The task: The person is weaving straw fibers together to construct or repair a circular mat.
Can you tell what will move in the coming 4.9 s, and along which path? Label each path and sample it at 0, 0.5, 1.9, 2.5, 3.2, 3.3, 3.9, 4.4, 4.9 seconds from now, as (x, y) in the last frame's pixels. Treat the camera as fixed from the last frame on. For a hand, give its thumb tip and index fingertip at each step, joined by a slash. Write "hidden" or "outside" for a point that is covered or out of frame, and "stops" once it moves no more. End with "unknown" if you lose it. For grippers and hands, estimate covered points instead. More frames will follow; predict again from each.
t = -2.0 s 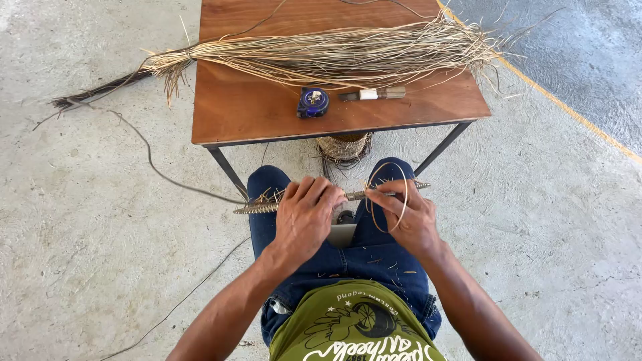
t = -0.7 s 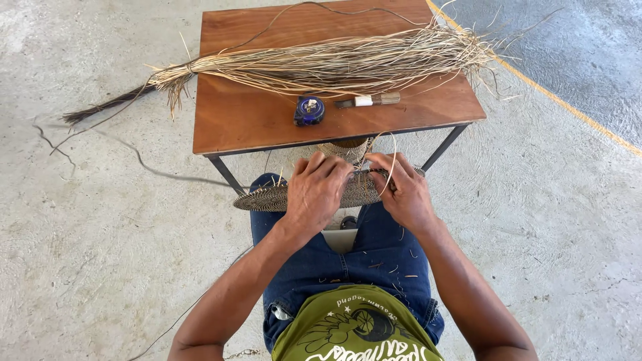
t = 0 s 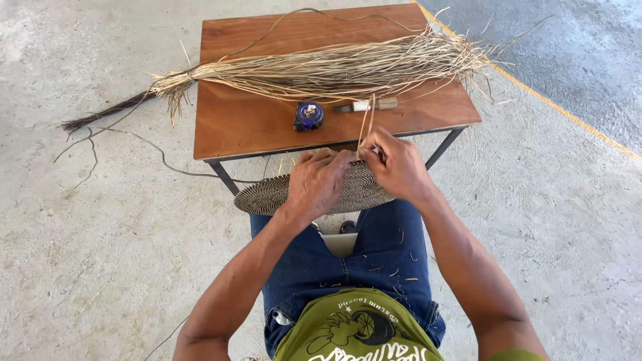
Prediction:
pale straw weaving strand: (371, 105) (347, 110) (377, 185) (396, 170) (389, 174) (391, 174) (386, 143) (374, 111) (353, 109)
long dark core fiber: (164, 160) (163, 151) (157, 167) (155, 171) (156, 173) (155, 173) (154, 168) (157, 164) (161, 158)
left hand: (347, 167)/(352, 157) (345, 158)/(359, 145) (344, 173)/(346, 161) (349, 177)/(346, 163) (348, 180)/(346, 167) (348, 179)/(346, 168) (354, 170)/(351, 160) (352, 166)/(350, 158) (341, 166)/(357, 152)
right hand: (365, 152)/(366, 149) (364, 157)/(367, 149) (374, 147)/(370, 138) (362, 158)/(360, 153) (361, 162)/(361, 156) (361, 162)/(361, 155) (362, 164)/(360, 153) (360, 155)/(361, 152) (352, 144)/(355, 143)

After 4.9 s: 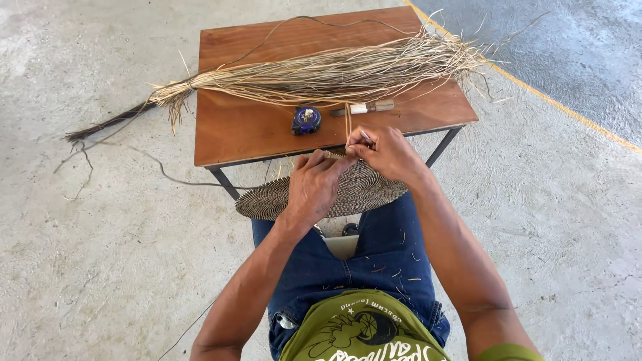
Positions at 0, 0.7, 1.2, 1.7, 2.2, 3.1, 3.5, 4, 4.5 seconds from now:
pale straw weaving strand: (348, 115) (341, 147) (382, 190) (352, 184) (387, 178) (370, 132) (355, 121) (331, 129) (339, 147)
left hand: (338, 171)/(354, 157) (343, 164)/(348, 154) (339, 160)/(344, 152) (336, 178)/(337, 160) (340, 182)/(338, 163) (348, 169)/(345, 164) (347, 172)/(345, 165) (333, 171)/(344, 154) (340, 170)/(346, 153)
right hand: (349, 150)/(352, 148) (379, 164)/(378, 159) (448, 213)/(447, 216) (362, 154)/(360, 147) (357, 164)/(355, 156) (359, 179)/(358, 164) (351, 156)/(352, 151) (355, 163)/(354, 155) (367, 179)/(365, 175)

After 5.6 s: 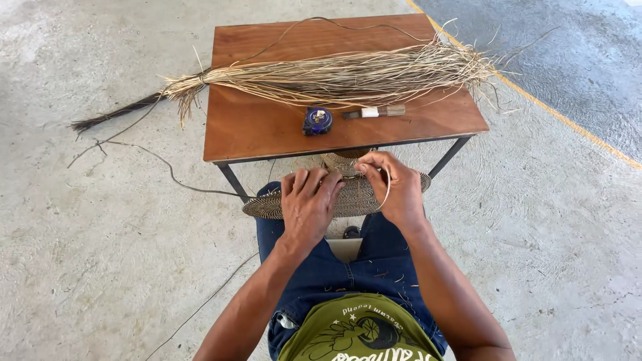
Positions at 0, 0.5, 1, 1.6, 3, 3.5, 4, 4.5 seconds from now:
round woven straw mat: (345, 199) (345, 201) (344, 200) (339, 197) (333, 211) (331, 209) (334, 215) (338, 214)
pale straw weaving strand: (388, 186) (390, 196) (377, 187) (381, 166) (381, 204) (386, 209) (415, 233) (406, 223)
long dark core fiber: (172, 172) (169, 177) (167, 177) (167, 169) (174, 153) (171, 174) (175, 184) (179, 182)
left hand: (343, 185)/(337, 174) (344, 191)/(340, 180) (343, 191)/(340, 181) (320, 190)/(321, 177) (327, 204)/(322, 198) (337, 216)/(316, 215) (335, 233)/(323, 226) (338, 230)/(327, 222)
right hand: (364, 168)/(363, 162) (361, 177)/(359, 170) (358, 176)/(355, 173) (373, 185)/(369, 168) (359, 214)/(346, 204) (358, 215)/(347, 206) (373, 230)/(368, 220) (380, 219)/(382, 207)

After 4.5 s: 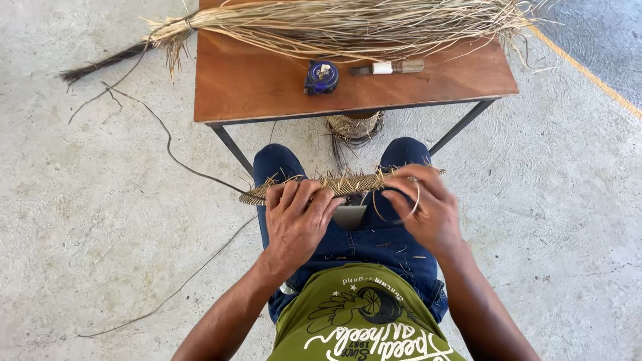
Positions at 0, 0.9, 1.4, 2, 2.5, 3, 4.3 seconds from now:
round woven straw mat: (343, 186) (347, 180) (349, 169) (353, 159) (347, 153) (346, 151) (344, 164)
pale straw weaving strand: (417, 199) (410, 196) (389, 114) (375, 86) (359, 91) (359, 142) (393, 146)
long dark core fiber: (169, 145) (173, 121) (185, 102) (205, 89) (205, 86) (198, 91) (178, 106)
left hand: (343, 203)/(331, 194) (351, 198)/(344, 190) (351, 147)/(350, 141) (351, 137)/(366, 120) (348, 132)/(365, 113) (350, 129)/(363, 112) (346, 147)/(344, 137)
right hand: (388, 192)/(392, 180) (382, 189)/(381, 180) (374, 152)/(377, 132) (374, 112)/(375, 110) (366, 136)/(368, 127) (354, 172)/(351, 168) (367, 127)/(367, 122)

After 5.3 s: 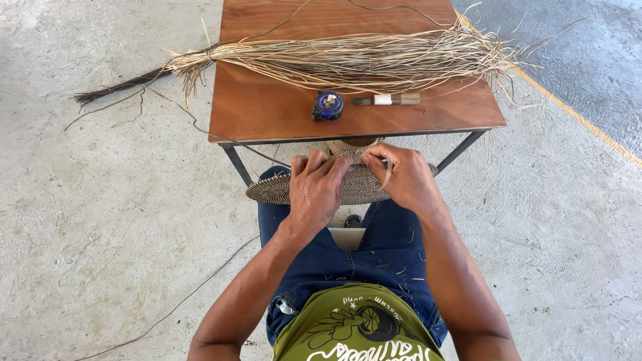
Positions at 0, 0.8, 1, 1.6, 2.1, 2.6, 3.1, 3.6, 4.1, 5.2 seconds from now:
pale straw weaving strand: (388, 170) (392, 156) (390, 160) (393, 140) (379, 123) (367, 132) (382, 184) (375, 186) (396, 178) (392, 150)
long dark core fiber: (197, 127) (209, 113) (205, 115) (215, 102) (220, 103) (218, 105) (216, 107) (213, 118) (204, 124) (211, 114)
left hand: (350, 171)/(351, 162) (356, 169)/(354, 160) (354, 173)/(355, 161) (359, 171)/(357, 162) (353, 170)/(370, 159) (355, 169)/(370, 154) (352, 168)/(367, 153) (347, 176)/(352, 163) (350, 179)/(353, 165) (347, 173)/(363, 158)
right hand: (367, 159)/(366, 157) (368, 156)/(363, 165) (367, 157)/(362, 167) (377, 165)/(378, 161) (371, 149)/(371, 145) (370, 170)/(371, 162) (415, 200)/(410, 198) (386, 162)/(383, 149) (373, 163)/(374, 158) (386, 174)/(390, 168)

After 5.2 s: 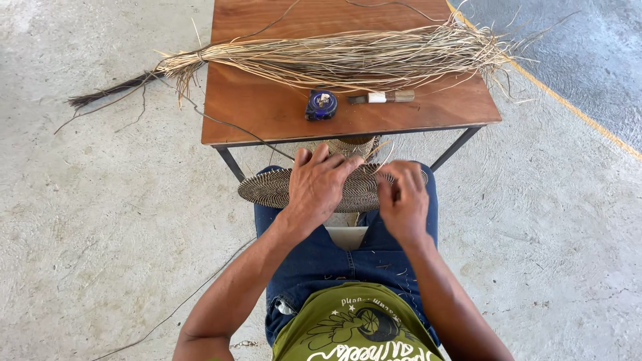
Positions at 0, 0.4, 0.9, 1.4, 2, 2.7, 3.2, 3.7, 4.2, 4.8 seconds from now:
pale straw weaving strand: (388, 148) (386, 136) (362, 166) (373, 183) (386, 179) (385, 185) (388, 177) (382, 178) (381, 150) (366, 130)
blue-handled awl: hidden hidden hidden (404, 233) (399, 225) (395, 218) (394, 218) (395, 219) hidden hidden
long dark core fiber: (206, 115) (206, 113) (212, 112) (205, 114) (196, 123) (196, 126) (191, 129) (190, 130) (203, 111) (211, 108)
left hand: (344, 172)/(360, 157) (347, 171)/(355, 153) (356, 160)/(349, 159) (351, 155)/(349, 150) (343, 178)/(348, 164) (344, 186)/(350, 171) (348, 185)/(349, 172) (348, 188)/(349, 177) (343, 168)/(355, 155) (348, 170)/(359, 156)
right hand: (383, 172)/(387, 167) (360, 168)/(365, 163) (382, 176)/(383, 172) (413, 196)/(421, 191) (365, 161)/(365, 153) (364, 172)/(362, 169) (364, 170)/(358, 174) (363, 175)/(356, 178) (375, 167)/(379, 154) (366, 146)/(364, 145)

